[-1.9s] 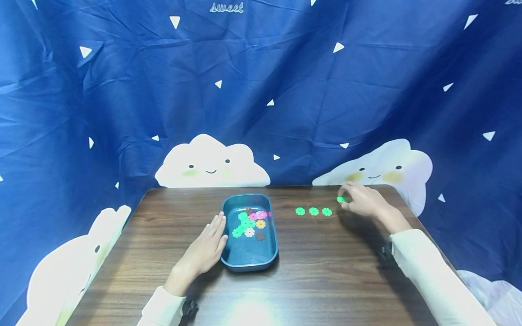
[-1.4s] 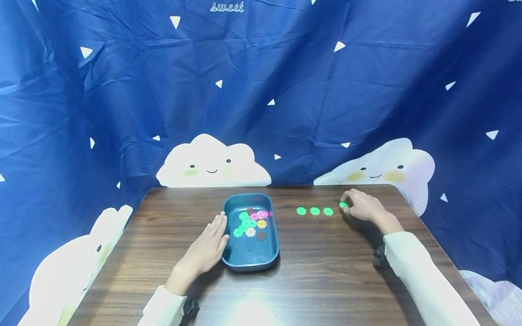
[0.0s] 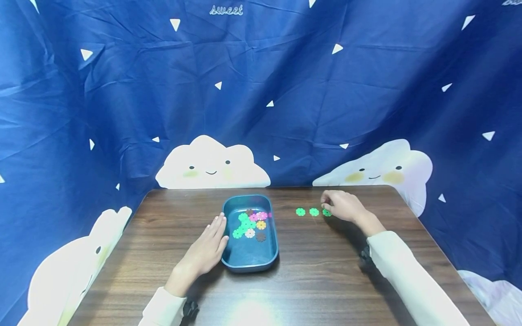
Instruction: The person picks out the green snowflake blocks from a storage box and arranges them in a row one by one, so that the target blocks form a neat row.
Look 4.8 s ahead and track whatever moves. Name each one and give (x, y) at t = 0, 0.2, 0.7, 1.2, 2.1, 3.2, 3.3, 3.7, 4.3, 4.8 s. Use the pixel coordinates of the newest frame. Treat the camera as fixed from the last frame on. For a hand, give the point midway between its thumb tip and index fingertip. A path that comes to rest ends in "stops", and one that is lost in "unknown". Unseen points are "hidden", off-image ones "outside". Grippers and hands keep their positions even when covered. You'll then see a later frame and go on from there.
green snowflake block: (243, 217) (243, 217) (243, 217) (243, 217) hidden (239, 212) (239, 210) (248, 205) (277, 195) (313, 190)
right hand: (328, 205) (311, 203) (267, 211) (245, 212) (247, 218) (244, 212) (245, 210) (254, 206) (281, 197) (316, 191)

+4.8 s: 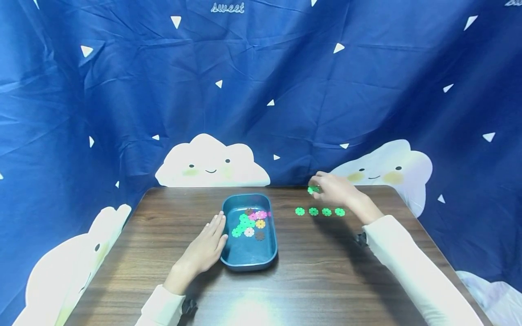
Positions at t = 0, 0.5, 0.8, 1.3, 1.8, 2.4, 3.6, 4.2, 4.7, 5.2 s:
green snowflake block: (313, 189) (339, 195) (349, 198) (353, 205) (354, 210) stops
right hand: (316, 191) (344, 195) (353, 198) (358, 205) (358, 210) (358, 211) (290, 197) (252, 207) (239, 220) (239, 230)

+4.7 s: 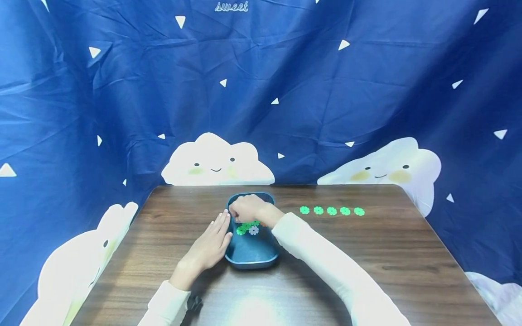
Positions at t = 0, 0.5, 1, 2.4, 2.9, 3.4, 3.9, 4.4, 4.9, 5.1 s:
green snowflake block: (241, 231) (241, 231) (240, 231) (238, 210) (262, 202) (290, 203) (305, 214) (306, 226) stops
right hand: (243, 218) (244, 228) (244, 229) (243, 213) (265, 205) (295, 204) (311, 215) (311, 227) stops

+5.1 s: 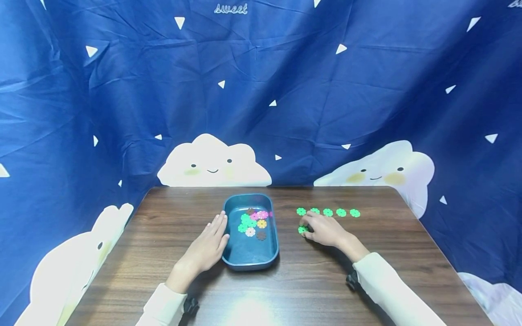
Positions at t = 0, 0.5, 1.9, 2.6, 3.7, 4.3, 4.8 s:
right hand: (307, 231) (307, 221) (249, 207) (247, 218) (251, 222) (247, 218) (247, 213)

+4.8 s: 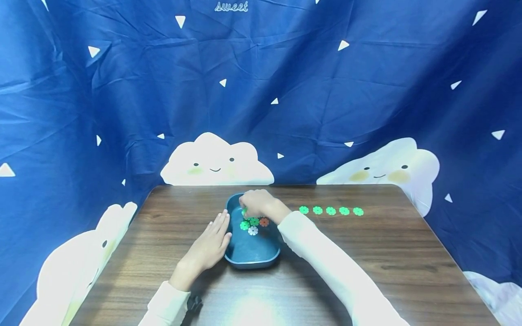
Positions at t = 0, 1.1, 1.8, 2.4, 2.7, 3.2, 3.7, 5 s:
green snowflake block: (245, 213) (295, 200) (318, 213) (320, 227) stops
right hand: (249, 212) (299, 202) (322, 215) (324, 227) (325, 228) (325, 229) (322, 224) (253, 207)

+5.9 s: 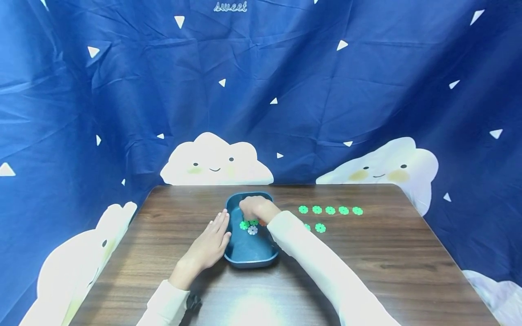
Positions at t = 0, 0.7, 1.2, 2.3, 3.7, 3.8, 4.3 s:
green snowflake block: hidden hidden hidden hidden (294, 199) (301, 201) (327, 214)
right hand: (252, 218) (244, 217) (245, 215) (243, 215) (298, 201) (306, 202) (331, 213)

